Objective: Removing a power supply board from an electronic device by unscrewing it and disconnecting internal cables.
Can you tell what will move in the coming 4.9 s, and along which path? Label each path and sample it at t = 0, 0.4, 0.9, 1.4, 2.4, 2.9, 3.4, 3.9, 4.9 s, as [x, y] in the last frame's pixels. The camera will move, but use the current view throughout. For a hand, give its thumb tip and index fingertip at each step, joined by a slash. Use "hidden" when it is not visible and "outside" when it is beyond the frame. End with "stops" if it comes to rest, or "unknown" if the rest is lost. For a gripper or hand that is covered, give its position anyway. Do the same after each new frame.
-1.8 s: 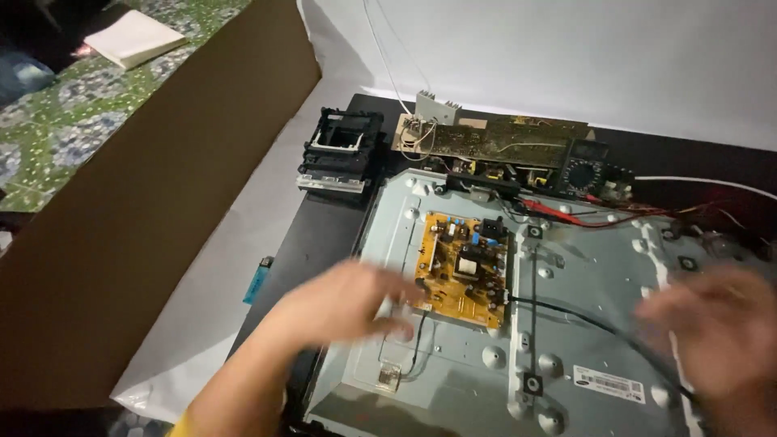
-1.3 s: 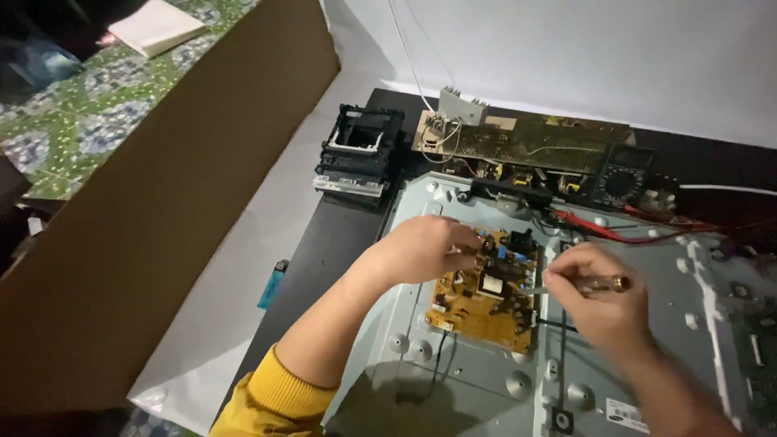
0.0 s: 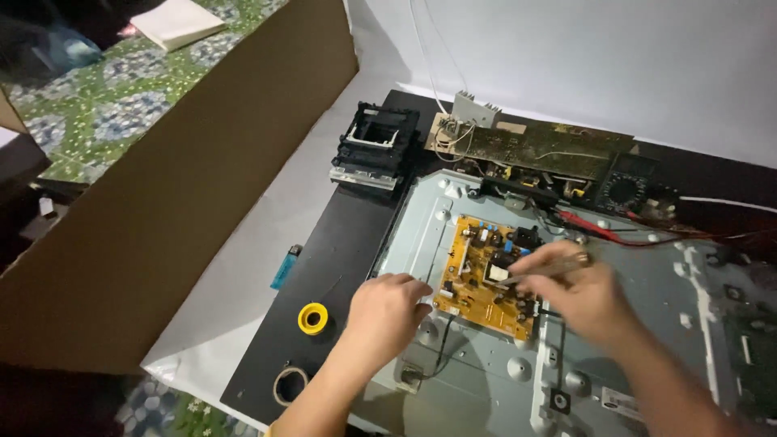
clear-handled tester screwdriver with brass cap: [543, 269] [470, 268] [467, 269] [468, 267] [455, 269] [445, 273] [445, 279] [442, 284] hidden
left hand: [427, 307]/[425, 294] [444, 304]/[442, 282] [453, 305]/[447, 299] [453, 308]/[443, 298] [461, 310]/[450, 294] [458, 302]/[445, 282] [462, 309]/[447, 285] [463, 306]/[452, 284] [451, 312]/[441, 329]
right hand: [531, 277]/[529, 261] [449, 277]/[452, 271] [448, 281]/[449, 277] [452, 281]/[452, 273] [443, 282]/[442, 266] [451, 276]/[454, 268] [452, 285]/[453, 274] [445, 283]/[458, 285] [467, 283]/[453, 292]

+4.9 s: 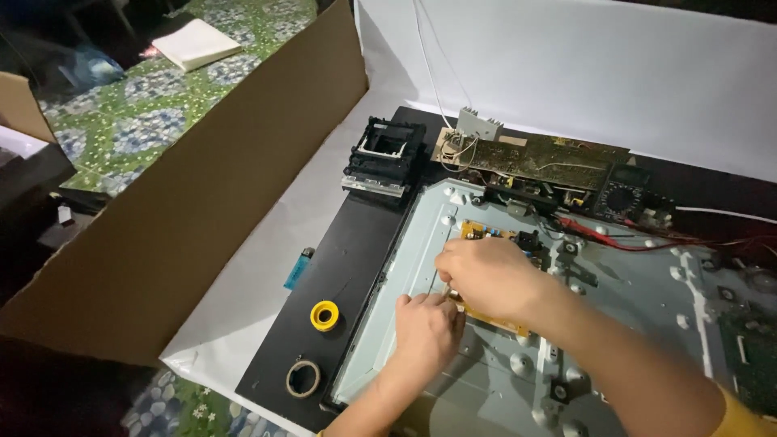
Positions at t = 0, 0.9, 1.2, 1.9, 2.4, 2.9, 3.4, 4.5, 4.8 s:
clear-handled tester screwdriver with brass cap: hidden hidden hidden hidden hidden hidden [475, 285] [494, 297] [491, 292]
left hand: [456, 310]/[446, 327] [453, 314]/[443, 330] [450, 314]/[441, 332] [460, 316]/[449, 327] [449, 318]/[447, 331] [446, 327]/[440, 333] [442, 316]/[436, 317] [434, 313]/[429, 293] [446, 302]/[440, 302]
right hand: [470, 281]/[457, 288] [467, 282]/[459, 288] [461, 285]/[455, 293] [462, 287]/[453, 290] [466, 282]/[454, 288] [452, 287]/[445, 291] [489, 286]/[486, 287] [521, 312]/[511, 302] [520, 312]/[505, 289]

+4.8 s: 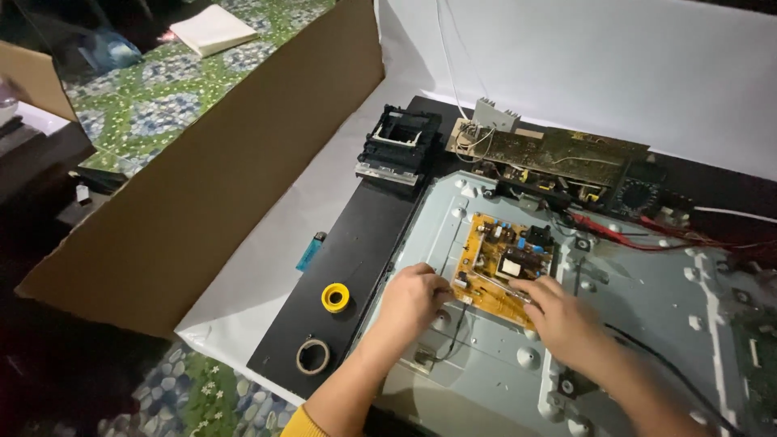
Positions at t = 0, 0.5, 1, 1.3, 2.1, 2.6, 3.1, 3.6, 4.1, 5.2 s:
clear-handled tester screwdriver with brass cap: [500, 284] [478, 288] [462, 273] [415, 249] [418, 250] [424, 244] [464, 284] [468, 280] [470, 283] [491, 274]
left hand: [455, 292]/[448, 292] [452, 300]/[448, 284] [470, 315]/[458, 313] [462, 307]/[453, 315] [453, 321]/[455, 332] [468, 324]/[444, 327] [465, 319]/[455, 319] [469, 313]/[464, 315] [461, 327]/[462, 340] [433, 261]/[439, 257]
right hand: [529, 305]/[514, 282] [510, 292]/[496, 290] [458, 274]/[446, 262] [428, 254]/[419, 246] [429, 254]/[423, 250] [446, 255]/[437, 241] [488, 299]/[474, 285] [497, 294]/[481, 282] [496, 294]/[480, 283] [496, 271]/[493, 255]

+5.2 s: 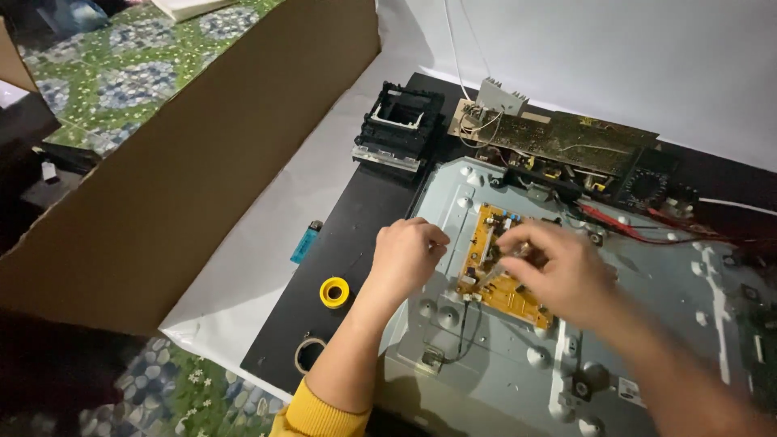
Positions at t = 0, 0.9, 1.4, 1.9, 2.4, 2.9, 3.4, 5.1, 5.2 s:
clear-handled tester screwdriver with brass cap: [503, 266] [523, 257] [509, 292] [526, 268] [477, 252] [478, 251] [477, 244] [593, 316] [588, 322]
left hand: [438, 251]/[445, 247] [454, 292]/[454, 287] [454, 291]/[455, 287] [451, 293]/[454, 286] [458, 282]/[468, 275] [473, 285]/[483, 280] [482, 290]/[473, 275] [554, 314]/[552, 312] [572, 331]/[560, 311]
right hand: [508, 263]/[505, 246] [532, 270]/[534, 251] [527, 319]/[533, 310] [534, 294]/[542, 272] [484, 263]/[483, 254] [476, 264]/[470, 259] [471, 264]/[473, 245] [560, 295]/[556, 304] [562, 294]/[561, 297]

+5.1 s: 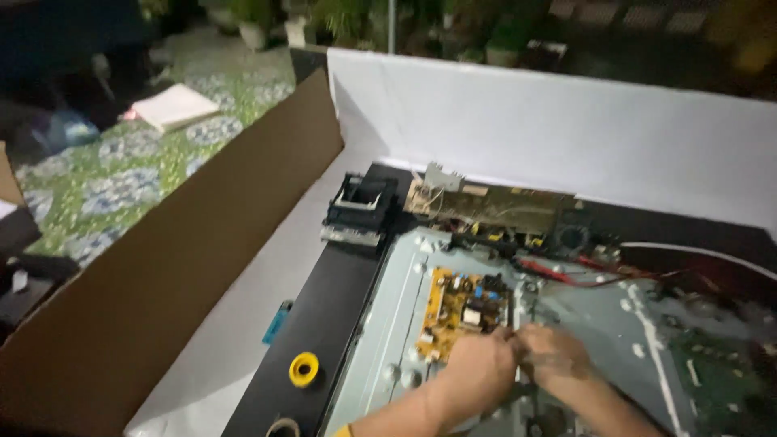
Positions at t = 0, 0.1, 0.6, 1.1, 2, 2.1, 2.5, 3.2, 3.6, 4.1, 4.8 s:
clear-handled tester screwdriver with brass cap: [544, 359] [540, 366] [546, 385] [546, 385] [546, 385] [546, 385] [546, 385] [519, 288] [468, 310] [443, 320] [433, 329]
left hand: [507, 362]/[506, 360] [526, 376]/[513, 359] [518, 361]/[513, 358] [508, 362]/[504, 361] [536, 391]/[516, 357] [535, 390]/[514, 359] [531, 391]/[525, 362] [491, 308]/[493, 286] [433, 318]/[437, 294] [398, 318]/[405, 306] [417, 341]/[426, 308]
right hand: [521, 346]/[520, 355] [522, 344]/[522, 347] [511, 355]/[519, 357] [516, 350]/[507, 348] [518, 349]/[502, 343] [519, 349]/[501, 342] [537, 356]/[536, 356] [495, 345]/[496, 307] [454, 312]/[457, 322] [431, 328]/[430, 318] [421, 341]/[423, 329]

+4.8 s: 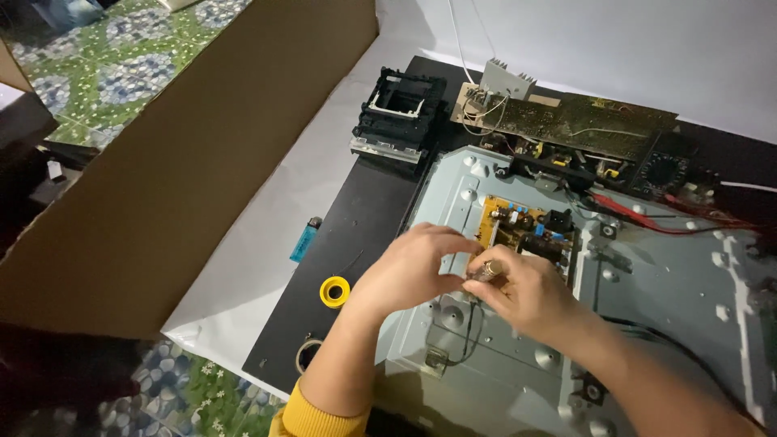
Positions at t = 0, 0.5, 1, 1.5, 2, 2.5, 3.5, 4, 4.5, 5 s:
clear-handled tester screwdriver with brass cap: [486, 272] [476, 269] [483, 259] [494, 263] [491, 257] [485, 264] [474, 273] [476, 272] [495, 270] [499, 268]
left hand: [466, 285]/[480, 247] [451, 266]/[458, 252] [482, 291]/[474, 267] [496, 296]/[485, 275] [494, 287]/[491, 264] [491, 293]/[489, 275] [493, 291]/[468, 270] [495, 292]/[483, 259] [490, 294]/[483, 272] [506, 308]/[495, 288]
right hand: [467, 282]/[471, 268] [460, 278]/[470, 272] [470, 269]/[490, 265] [470, 268]/[490, 254] [474, 256]/[484, 242] [476, 274]/[470, 231] [481, 267]/[471, 265] [486, 267]/[479, 264] [494, 263]/[493, 253] [492, 281]/[493, 267]

